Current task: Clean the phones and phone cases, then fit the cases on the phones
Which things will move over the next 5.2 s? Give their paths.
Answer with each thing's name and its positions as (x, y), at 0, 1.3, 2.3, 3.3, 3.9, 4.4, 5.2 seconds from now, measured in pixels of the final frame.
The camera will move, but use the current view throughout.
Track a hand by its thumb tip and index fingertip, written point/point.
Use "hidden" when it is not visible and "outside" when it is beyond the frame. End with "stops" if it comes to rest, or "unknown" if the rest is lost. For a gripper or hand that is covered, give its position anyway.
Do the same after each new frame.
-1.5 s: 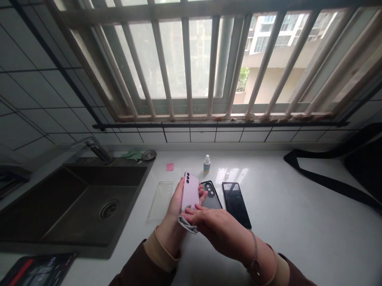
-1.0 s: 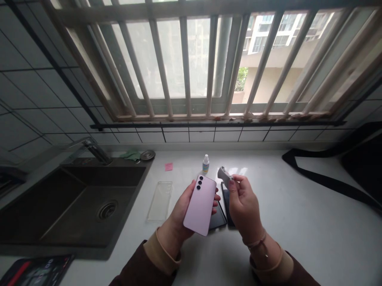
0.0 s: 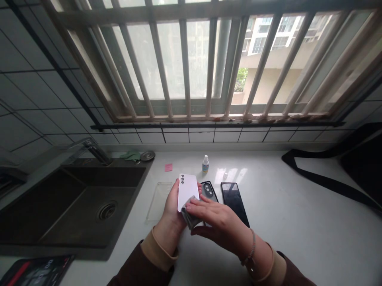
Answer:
lilac smartphone: (188, 195) (193, 196) (198, 209) (179, 190) (178, 191) (202, 202) (206, 205)
grey cleaning cloth: (191, 214) (197, 203) (220, 186) (207, 196) (194, 214) (215, 192) (225, 178)
left hand: (183, 180)/(196, 181) (188, 181)/(205, 183) (197, 185)/(212, 193) (171, 177)/(179, 177) (168, 178)/(178, 182) (199, 183)/(203, 184) (198, 184)/(214, 187)
right hand: (192, 235)/(186, 211) (208, 208)/(194, 203) (222, 192)/(214, 182) (210, 190)/(202, 192) (201, 206)/(193, 211) (217, 185)/(211, 186) (228, 182)/(223, 177)

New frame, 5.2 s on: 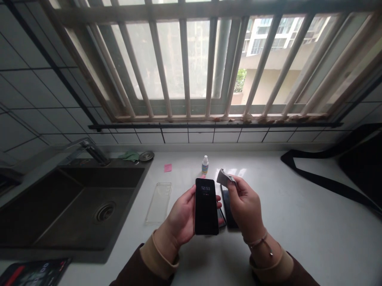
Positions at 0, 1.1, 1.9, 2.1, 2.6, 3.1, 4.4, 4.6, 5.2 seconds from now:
lilac smartphone: (206, 207) (189, 193) (208, 222) (206, 223) (195, 202) (205, 217) (205, 226) (198, 209) (188, 194)
grey cleaning cloth: (225, 179) (203, 215) (225, 179) (206, 192) (193, 223) (222, 182) (226, 189) (215, 193) (210, 225)
left hand: (198, 185)/(214, 188) (180, 179)/(194, 178) (198, 187)/(223, 205) (198, 186)/(222, 197) (185, 181)/(204, 184) (198, 185)/(221, 198) (200, 190)/(223, 217) (195, 183)/(214, 193) (179, 180)/(194, 184)
right hand: (228, 182)/(223, 178) (211, 213)/(200, 209) (226, 185)/(219, 178) (214, 195)/(204, 190) (203, 228)/(189, 226) (224, 185)/(218, 183) (230, 190)/(223, 185) (220, 201)/(211, 191) (216, 224)/(204, 222)

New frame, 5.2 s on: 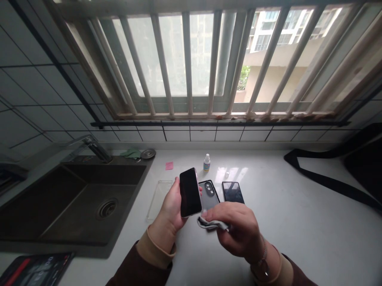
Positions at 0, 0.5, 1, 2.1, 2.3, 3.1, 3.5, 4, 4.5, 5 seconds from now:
lilac smartphone: (190, 192) (197, 200) (192, 202) (187, 199) (189, 198) (183, 188) stops
grey cleaning cloth: (212, 223) (214, 203) (209, 203) (215, 197) (216, 196) (214, 196) (215, 194) (214, 192) (217, 191) (217, 190)
black-rimmed translucent phone case: (209, 200) (209, 200) (209, 200) (209, 200) (209, 200) (210, 206) (208, 199) (206, 199) (204, 206) (202, 210)
left hand: (180, 178)/(196, 183) (204, 185)/(196, 184) (202, 194)/(195, 183) (192, 194)/(182, 189) (192, 193)/(181, 188) (193, 193)/(178, 184) (190, 189)/(180, 181) (194, 178)/(198, 185) (191, 175)/(210, 179) (203, 184)/(208, 183)
right hand: (218, 223)/(206, 220) (216, 190)/(208, 190) (213, 191)/(206, 194) (215, 193)/(211, 196) (217, 195)/(215, 199) (219, 196)/(216, 201) (218, 192)/(213, 194) (216, 187)/(210, 191) (220, 183)/(214, 185) (217, 186)/(211, 186)

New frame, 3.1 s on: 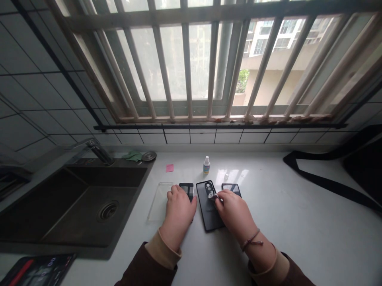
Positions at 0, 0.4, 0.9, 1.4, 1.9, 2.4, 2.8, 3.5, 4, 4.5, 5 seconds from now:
grey cleaning cloth: (214, 198) (214, 196) (213, 194) (216, 193) (216, 192) (213, 196) (210, 193) (220, 189) (224, 184) (200, 205) (207, 203)
black-rimmed translucent phone case: (209, 207) (206, 200) (204, 199) (201, 205) (200, 209) (200, 206) (197, 201) (205, 206) (203, 218) (200, 215) (193, 204)
left hand: (192, 195)/(178, 186) (190, 191)/(180, 183) (193, 180)/(198, 187) (191, 176)/(209, 181) (202, 185)/(207, 185) (208, 191)/(206, 182) (204, 187)/(198, 182) (192, 181)/(203, 180) (195, 184)/(219, 197) (195, 184)/(215, 195) (186, 177)/(205, 188)
right hand: (218, 198)/(215, 203) (217, 193)/(212, 195) (215, 188)/(209, 193) (218, 185)/(213, 187) (216, 187)/(210, 188) (211, 192)/(207, 193) (215, 188)/(212, 189) (221, 182)/(215, 182) (225, 187)/(220, 180) (205, 207)/(195, 204) (212, 202)/(204, 199)

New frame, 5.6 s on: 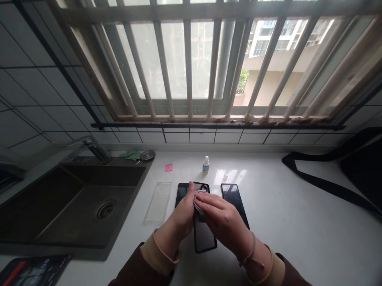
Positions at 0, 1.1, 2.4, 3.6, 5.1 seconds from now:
grey cleaning cloth: (199, 203) (199, 206) (203, 206) (219, 195) (204, 221)
black-rimmed translucent phone case: (204, 218) (198, 212) (191, 205) (198, 217) (183, 195)
left hand: (194, 181)/(212, 192) (185, 178)/(204, 186) (173, 177)/(194, 182) (197, 181)/(201, 193) (173, 180)/(183, 181)
right hand: (205, 209)/(194, 203) (205, 216)/(193, 212) (206, 213)/(200, 213) (225, 184)/(219, 188) (208, 228)/(198, 226)

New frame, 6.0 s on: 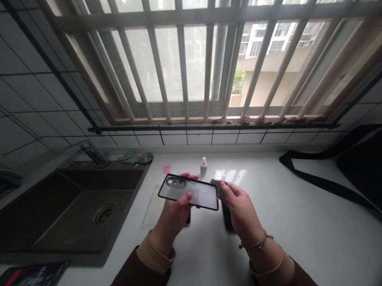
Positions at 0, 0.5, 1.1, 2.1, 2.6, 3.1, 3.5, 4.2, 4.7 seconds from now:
grey cleaning cloth: (219, 189) (211, 194) (219, 187) (217, 188) (208, 193) (189, 229) (185, 231) (201, 216) (212, 210)
black-rimmed translucent phone case: (189, 192) (184, 186) (200, 222) (201, 225) (197, 217) (187, 193) (177, 191) (190, 210) (208, 210)
left hand: (190, 192)/(188, 175) (188, 184)/(180, 175) (211, 204)/(214, 203) (208, 194)/(212, 202) (202, 188)/(206, 195) (184, 178)/(189, 193) (175, 178)/(178, 184) (175, 177)/(203, 181) (197, 190)/(198, 186)
right hand: (222, 183)/(216, 182) (216, 188)/(208, 184) (225, 182)/(218, 181) (225, 182)/(217, 180) (211, 203)/(202, 192) (199, 247)/(181, 237) (195, 247)/(177, 244) (203, 205)/(200, 211) (211, 201)/(210, 208)

